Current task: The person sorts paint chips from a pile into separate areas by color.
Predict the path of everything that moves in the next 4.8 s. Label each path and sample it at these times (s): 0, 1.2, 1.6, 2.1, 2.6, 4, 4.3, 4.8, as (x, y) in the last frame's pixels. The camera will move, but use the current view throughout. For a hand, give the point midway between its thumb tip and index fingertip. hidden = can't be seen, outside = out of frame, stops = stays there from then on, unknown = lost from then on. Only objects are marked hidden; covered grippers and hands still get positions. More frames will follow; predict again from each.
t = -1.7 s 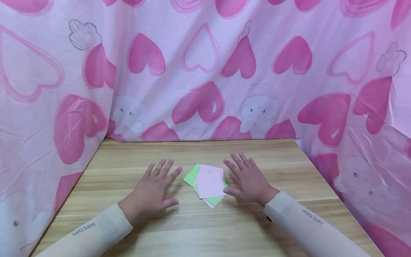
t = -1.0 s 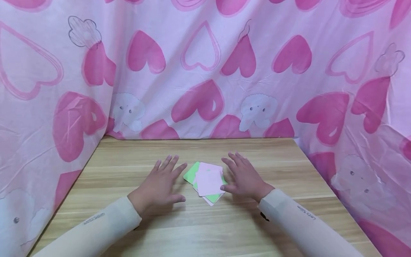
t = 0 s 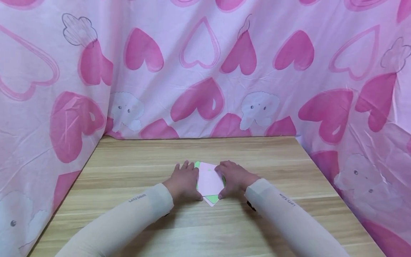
pink paint chip: (210, 179) (171, 178) (157, 188) (153, 196) (170, 200) stops
green paint chip: (214, 198) (214, 198) (214, 198) (214, 198) (214, 198) (214, 184) stops
left hand: (201, 185) (163, 179) (149, 189) (147, 196) (154, 192) (205, 180) stops
right hand: (218, 185) (182, 179) (169, 188) (167, 195) (174, 185) (219, 192) stops

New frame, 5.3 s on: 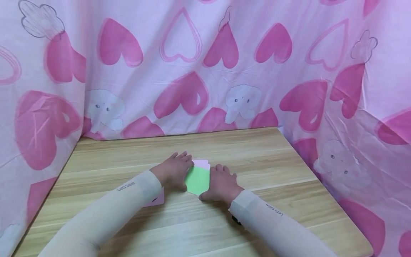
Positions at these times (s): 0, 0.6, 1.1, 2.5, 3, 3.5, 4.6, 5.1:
green paint chip: (198, 180) (204, 176) (225, 174) (236, 179) (232, 180) stops
pink paint chip: (201, 164) (201, 164) (201, 164) (201, 164) (201, 164) (188, 168) (192, 166) (183, 168)
left hand: (190, 178) (195, 178) (218, 175) (228, 178) unknown
right hand: (206, 186) (212, 179) (234, 175) (246, 182) (230, 173) (210, 171) (205, 171) (197, 170)

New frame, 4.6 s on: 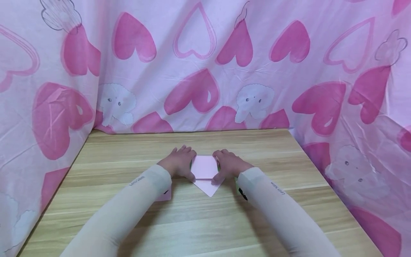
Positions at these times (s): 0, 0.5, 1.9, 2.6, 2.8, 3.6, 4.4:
pink paint chip: (205, 167) (196, 168) (154, 189) (154, 190) (160, 193) stops
pink paint chip: (208, 186) (208, 186) (208, 186) (208, 186) (208, 186) (207, 174) (208, 171)
left hand: (196, 168) (187, 167) (146, 189) (146, 191) (149, 188) (191, 170) (195, 170)
right hand: (213, 170) (205, 169) (166, 188) (166, 188) (175, 181) (213, 174) (213, 176)

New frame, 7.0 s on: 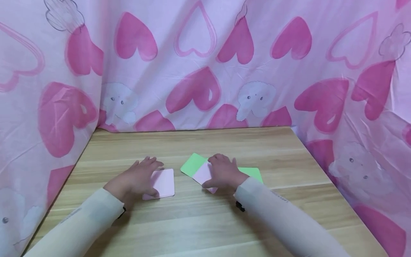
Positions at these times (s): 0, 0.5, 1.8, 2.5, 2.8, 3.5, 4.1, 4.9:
pink paint chip: (205, 176) (208, 176) (209, 175) (184, 169) (170, 172) (159, 182) (159, 178) (159, 178)
left hand: (161, 181) (194, 174) (203, 173) (173, 171) (160, 174) (150, 189) (159, 183) (200, 173)
right hand: (205, 174) (217, 181) (216, 182) (189, 172) (176, 175) (165, 183) (188, 172) (217, 171)

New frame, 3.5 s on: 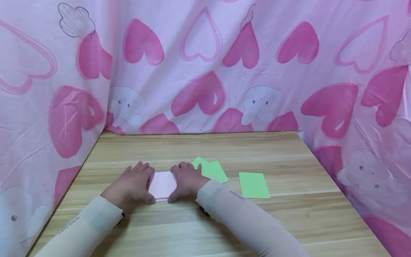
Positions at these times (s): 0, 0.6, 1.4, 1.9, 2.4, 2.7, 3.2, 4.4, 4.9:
green paint chip: (215, 172) (215, 172) (216, 173) (217, 173) (222, 169) (233, 170) (254, 177) (246, 187) (246, 187)
left hand: (153, 191) (163, 186) (204, 177) (205, 178) (212, 174) (226, 174) (247, 181) (216, 171) (196, 175)
right hand: (169, 186) (191, 175) (221, 174) (221, 175) (227, 172) (241, 174) (262, 182) (246, 177) (216, 166)

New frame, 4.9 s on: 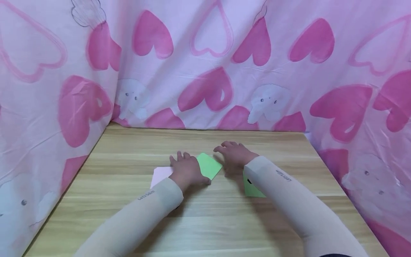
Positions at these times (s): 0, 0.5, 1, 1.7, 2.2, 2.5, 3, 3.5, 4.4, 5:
green paint chip: (207, 166) (207, 164) (208, 165) (209, 166) (210, 166) (215, 165) (234, 163) (255, 172) (262, 183) (259, 185)
left hand: (200, 171) (200, 171) (202, 172) (202, 172) (203, 174) (207, 170) (225, 166) (247, 173) (254, 184) (210, 168)
right hand: (221, 163) (211, 154) (214, 159) (216, 168) (217, 168) (221, 166) (240, 164) (262, 174) (269, 185) (248, 174)

